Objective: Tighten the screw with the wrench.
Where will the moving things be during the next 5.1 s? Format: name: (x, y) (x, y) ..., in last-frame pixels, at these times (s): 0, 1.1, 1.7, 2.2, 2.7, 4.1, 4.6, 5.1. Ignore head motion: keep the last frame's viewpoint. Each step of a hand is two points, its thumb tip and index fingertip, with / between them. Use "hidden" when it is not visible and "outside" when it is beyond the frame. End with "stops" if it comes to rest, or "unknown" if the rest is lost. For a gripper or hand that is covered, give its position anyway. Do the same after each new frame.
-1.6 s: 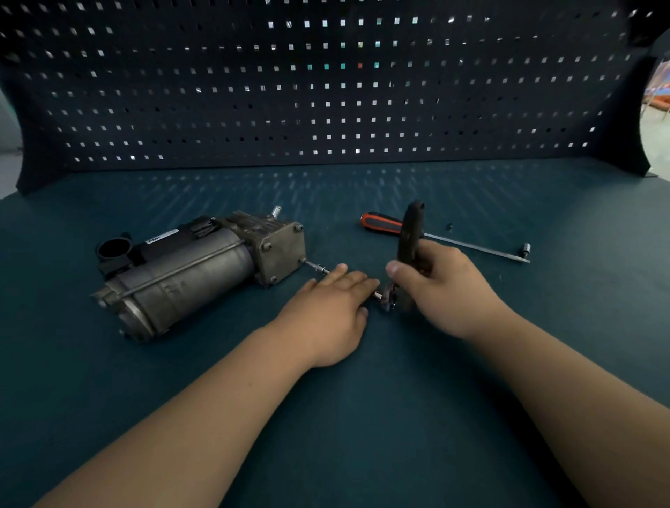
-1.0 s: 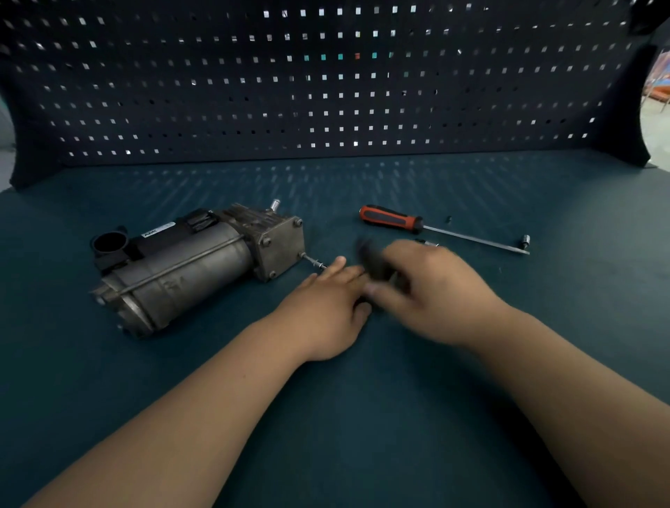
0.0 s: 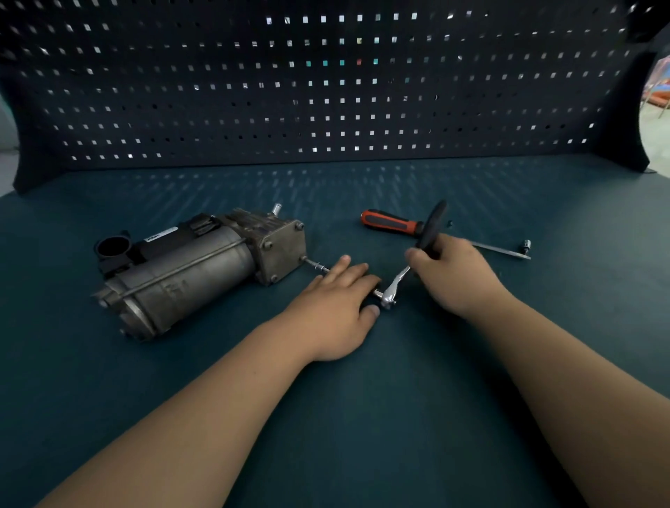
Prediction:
black-handled ratchet wrench with extension bar: (410, 266) (394, 264) (411, 269) (353, 300) (402, 266) (399, 268) (409, 268) (372, 280)
left hand: (375, 304)/(378, 270) (372, 304)/(377, 270) (370, 301)/(377, 273) (362, 306)/(375, 298) (370, 299)/(378, 270) (369, 301)/(374, 270) (371, 301)/(374, 262) (365, 308)/(371, 275)
right hand: (406, 249)/(415, 267) (379, 269)/(391, 268) (408, 253)/(417, 278) (347, 312)/(354, 291) (395, 252)/(415, 247) (387, 260)/(405, 258) (409, 247)/(416, 269) (357, 295)/(365, 279)

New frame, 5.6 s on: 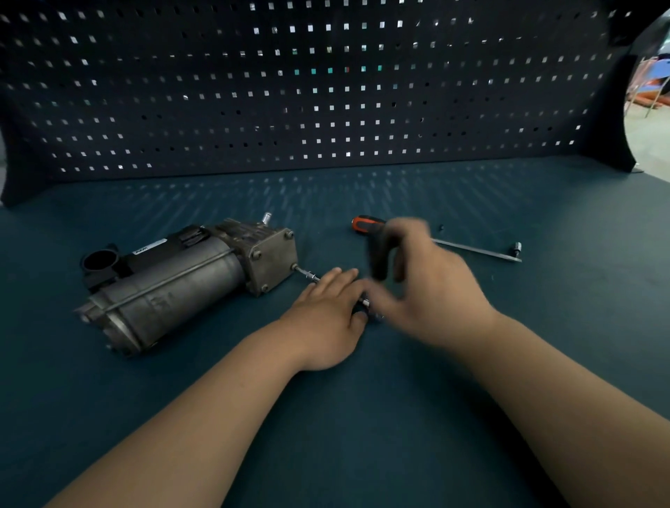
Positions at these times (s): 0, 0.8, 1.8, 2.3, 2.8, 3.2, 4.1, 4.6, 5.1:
black-handled ratchet wrench with extension bar: (377, 268) (359, 298) (341, 316) (373, 269) (399, 269) (340, 323) (373, 280) (400, 270) (392, 266)
left hand: (364, 310)/(368, 279) (361, 319)/(367, 300) (359, 322)/(362, 295) (358, 313)/(359, 280) (363, 306)/(366, 273) (358, 327)/(360, 291) (359, 312)/(363, 279) stops
right hand: (360, 278)/(374, 236) (338, 308)/(342, 289) (322, 330)/(330, 308) (352, 274)/(366, 260) (403, 228)/(405, 262) (329, 340)/(328, 315) (349, 299)/(358, 283) (398, 237)/(396, 260) (382, 246)/(394, 259)

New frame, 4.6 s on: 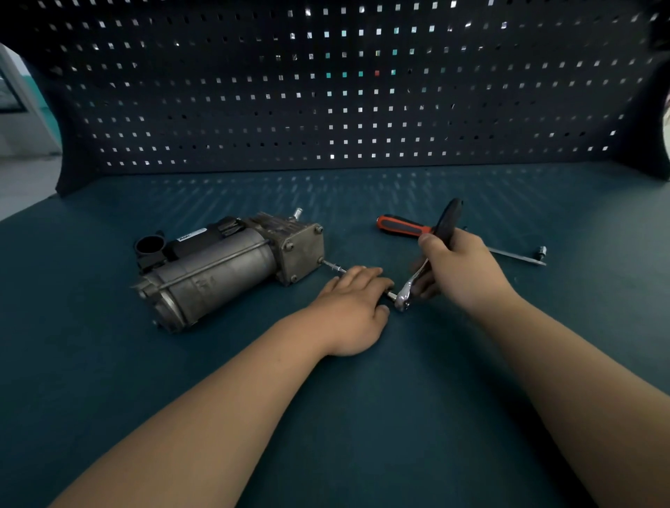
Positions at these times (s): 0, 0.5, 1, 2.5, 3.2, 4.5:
black-handled ratchet wrench with extension bar: (423, 266) (416, 262) (398, 271) (438, 235) (393, 295) (370, 311)
left hand: (384, 303)/(390, 275) (383, 302)/(388, 276) (384, 302)/(386, 270) (326, 240)/(288, 217) (323, 228)/(285, 215) (359, 270)/(356, 243)
right hand: (423, 234)/(420, 256) (407, 242)/(418, 255) (381, 280)/(407, 281) (402, 241)/(410, 261) (374, 268)/(378, 265) (359, 277)/(357, 245)

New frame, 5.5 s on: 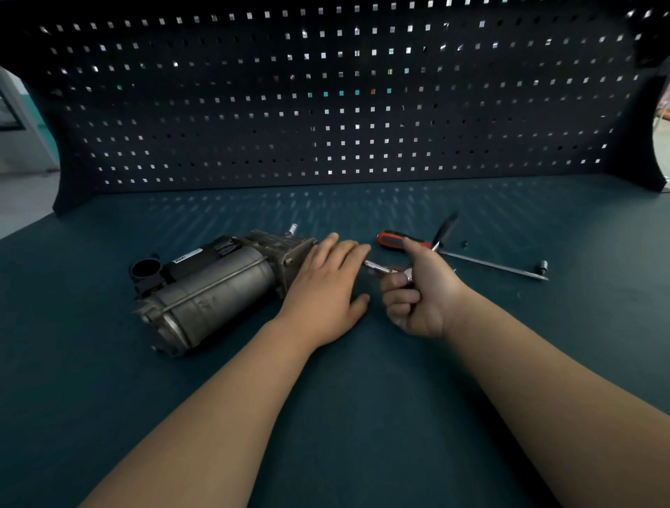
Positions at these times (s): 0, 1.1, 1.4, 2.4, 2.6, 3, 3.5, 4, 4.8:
black-handled ratchet wrench with extension bar: (427, 256) (392, 306) (426, 246) (415, 248) (377, 305) (422, 251) (398, 248) (399, 246) (385, 249)
left hand: (369, 292)/(366, 238) (380, 264)/(364, 272) (384, 275)/(374, 263) (380, 267)/(373, 271) (374, 266)/(365, 280) (372, 267)/(368, 269) (377, 260)/(368, 264) (376, 259)/(370, 266) (373, 259)/(364, 266)
right hand: (396, 240)/(379, 271) (373, 279)/(384, 266) (392, 234)/(385, 267) (384, 246)/(386, 263) (359, 285)/(379, 275) (394, 245)/(392, 272) (386, 260)/(390, 258) (378, 272)/(380, 262) (376, 272)/(382, 258)

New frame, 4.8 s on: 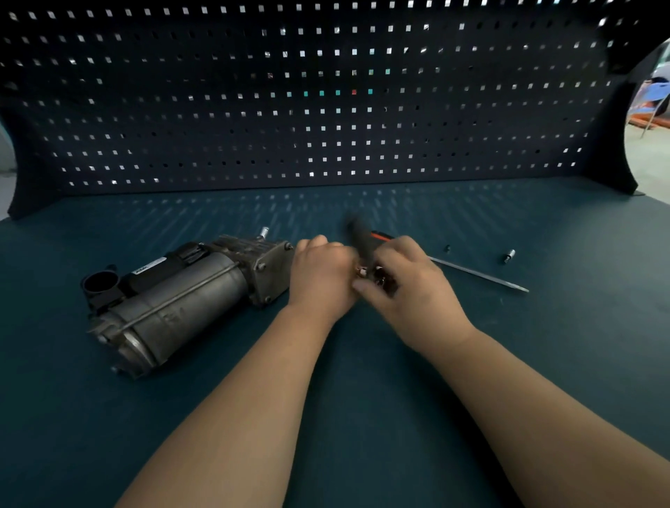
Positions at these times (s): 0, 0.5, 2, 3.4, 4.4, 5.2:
black-handled ratchet wrench with extension bar: (366, 256) (401, 259) (373, 249) (369, 311) (357, 335) (359, 331)
left hand: (354, 266)/(344, 274) (351, 270)/(343, 275) (352, 264)/(346, 268) (276, 286)/(229, 243) (274, 280)/(226, 242) (274, 280)/(227, 241)
right hand: (357, 281)/(363, 266) (376, 253)/(375, 290) (348, 256)/(350, 272) (345, 277)/(336, 271) (344, 284)/(335, 277) (344, 284)/(334, 277)

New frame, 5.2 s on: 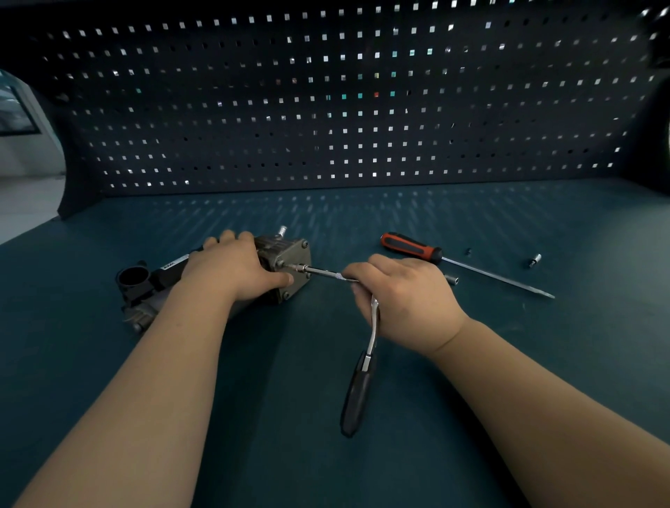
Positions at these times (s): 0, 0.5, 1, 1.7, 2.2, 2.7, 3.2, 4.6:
black-handled ratchet wrench with extension bar: (374, 331) (376, 322) (396, 250) (403, 273) (382, 259) (390, 257) (393, 253) (353, 321)
left hand: (293, 278)/(250, 240) (293, 278)/(249, 238) (295, 277)/(251, 237) (335, 298)/(333, 276) (350, 301)/(343, 291) (345, 287)/(335, 291) (341, 288)/(332, 280) (344, 278)/(336, 281)
right hand: (360, 284)/(350, 276) (357, 279)/(351, 271) (349, 257)/(337, 293) (367, 265)/(357, 286) (348, 262)/(350, 266) (357, 269)/(364, 288) (368, 253)/(370, 287) (360, 301)/(356, 277)

